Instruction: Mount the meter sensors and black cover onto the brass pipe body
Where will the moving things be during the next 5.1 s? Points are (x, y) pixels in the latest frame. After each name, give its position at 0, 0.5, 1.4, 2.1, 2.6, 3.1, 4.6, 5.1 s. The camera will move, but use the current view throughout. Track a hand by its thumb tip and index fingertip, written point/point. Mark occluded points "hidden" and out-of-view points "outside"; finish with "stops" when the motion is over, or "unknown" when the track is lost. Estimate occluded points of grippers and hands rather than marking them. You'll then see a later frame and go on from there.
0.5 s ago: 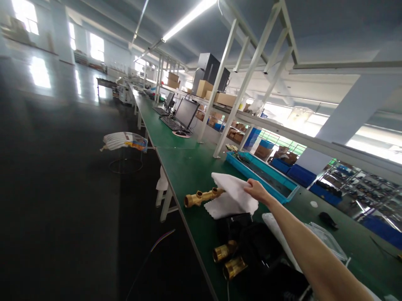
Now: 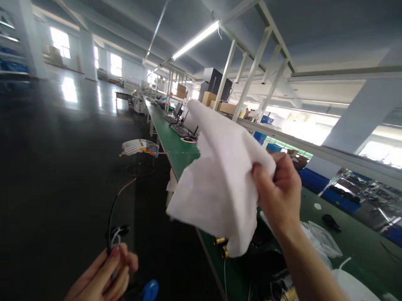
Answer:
white wiping cloth: (219, 177) (211, 219) outside outside outside outside outside outside

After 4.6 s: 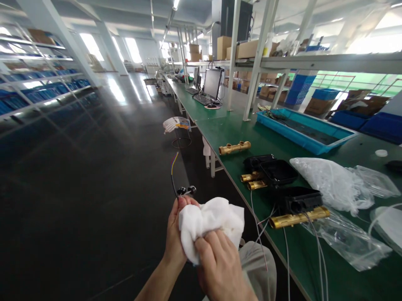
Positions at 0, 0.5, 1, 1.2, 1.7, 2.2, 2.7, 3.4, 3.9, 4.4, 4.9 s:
black meter unit with clear lid and wired sensors: hidden hidden hidden hidden (191, 266) hidden hidden (184, 289) (187, 284) (193, 286) (192, 278)
white wiping cloth: (210, 224) (201, 232) (206, 236) (208, 241) (226, 255) (199, 250) (199, 250) (204, 251) (206, 252) (206, 250) (210, 247)
left hand: (187, 201)/(188, 208) (181, 199)/(183, 209) (176, 205)/(182, 217) (180, 208)/(186, 220) (185, 206)/(194, 219) (180, 215)/(187, 226) (171, 221)/(178, 232) (177, 237)/(178, 253) (184, 238)/(182, 253) (192, 237)/(187, 254) (193, 230)/(187, 248)
right hand: (200, 254)/(197, 248) (214, 236)/(222, 250) (227, 228)/(224, 243) (236, 224)/(228, 235) (242, 216)/(235, 220) (199, 248)/(190, 233) (201, 249)/(195, 228) (206, 245)/(193, 228) (210, 252)/(198, 236) (209, 256)/(196, 242) (213, 254)/(205, 229)

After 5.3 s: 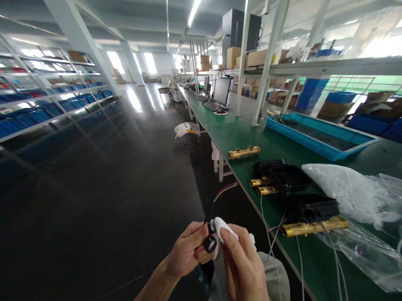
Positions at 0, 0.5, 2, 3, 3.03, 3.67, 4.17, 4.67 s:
black meter unit with clear lid and wired sensors: (206, 276) (204, 278) (207, 276) (210, 278) (211, 278) (211, 278) (212, 275) (215, 278)
white wiping cloth: (222, 247) (222, 239) (227, 248) (227, 241) (227, 241) (229, 239) stops
left hand: (206, 230)/(201, 247) (205, 231)/(201, 247) (208, 227)/(209, 237) (214, 229)/(215, 235) (213, 228)/(214, 234) (212, 233)/(212, 249) (214, 230)/(213, 244) (215, 230)/(215, 239)
right hand: (224, 253)/(215, 231) (221, 251)/(214, 226) (220, 256)/(214, 236) (223, 258)/(215, 239) (223, 259)/(214, 240) (228, 255)/(218, 228) (228, 256)/(224, 230) (225, 254)/(218, 231)

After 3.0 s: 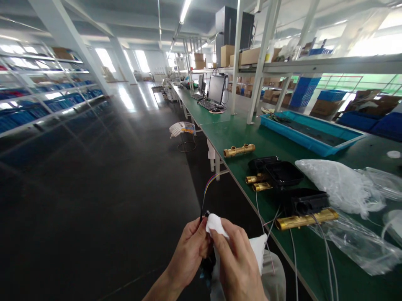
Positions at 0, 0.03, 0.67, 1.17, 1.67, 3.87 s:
black meter unit with clear lid and wired sensors: (207, 272) (207, 271) (207, 272) (209, 269) (211, 271) (217, 193)
white wiping cloth: (223, 236) (223, 236) (225, 235) (229, 234) (227, 233) (392, 175)
left hand: (210, 224)/(211, 231) (209, 223)/(210, 230) (208, 228)/(208, 244) (210, 226)/(209, 240) (210, 225)/(211, 235) (220, 134)/(216, 147)
right hand: (219, 253)/(211, 234) (219, 253)/(210, 236) (224, 249)/(214, 224) (224, 251)/(219, 226) (221, 248)/(214, 227) (255, 154)/(254, 146)

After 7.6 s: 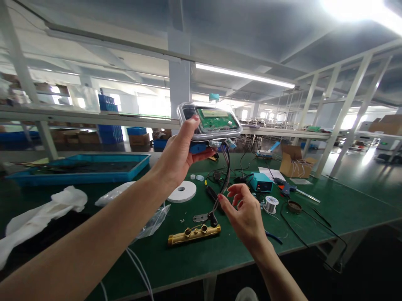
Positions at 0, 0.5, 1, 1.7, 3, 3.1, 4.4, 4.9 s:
black meter unit with clear lid and wired sensors: (209, 125) (210, 129) (210, 138) (201, 134) (187, 135) (190, 139) (201, 117) (202, 115)
left hand: (197, 117)/(206, 123) (200, 126)/(206, 127) unknown
right hand: (220, 197)/(228, 194) (221, 180)/(221, 181) (216, 186)/(218, 188) (208, 199)/(210, 200) (223, 193)/(223, 201) (223, 190)/(224, 197) (217, 181)/(216, 178) (213, 201)/(212, 195)

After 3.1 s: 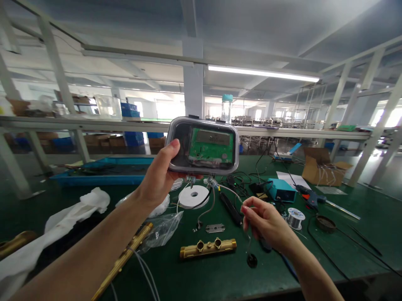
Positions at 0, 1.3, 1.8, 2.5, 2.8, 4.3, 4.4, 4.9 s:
black meter unit with clear lid and wired sensors: (203, 147) (216, 122) (217, 121) (202, 149) (188, 150) (183, 141) (184, 143) (188, 165)
left hand: (179, 141)/(192, 141) (204, 116)/(213, 122) (201, 113)/(210, 115) (197, 147)/(201, 152) (189, 146)/(198, 154) (169, 139)/(176, 139) (168, 142)/(177, 143) (173, 167)/(184, 164)
right hand: (242, 208)/(242, 215) (235, 199)/(233, 194) (230, 220)/(229, 211) (221, 142)/(221, 150) (192, 142)/(192, 153) (239, 211)/(238, 213) (241, 215)/(239, 217) (230, 234)/(231, 234)

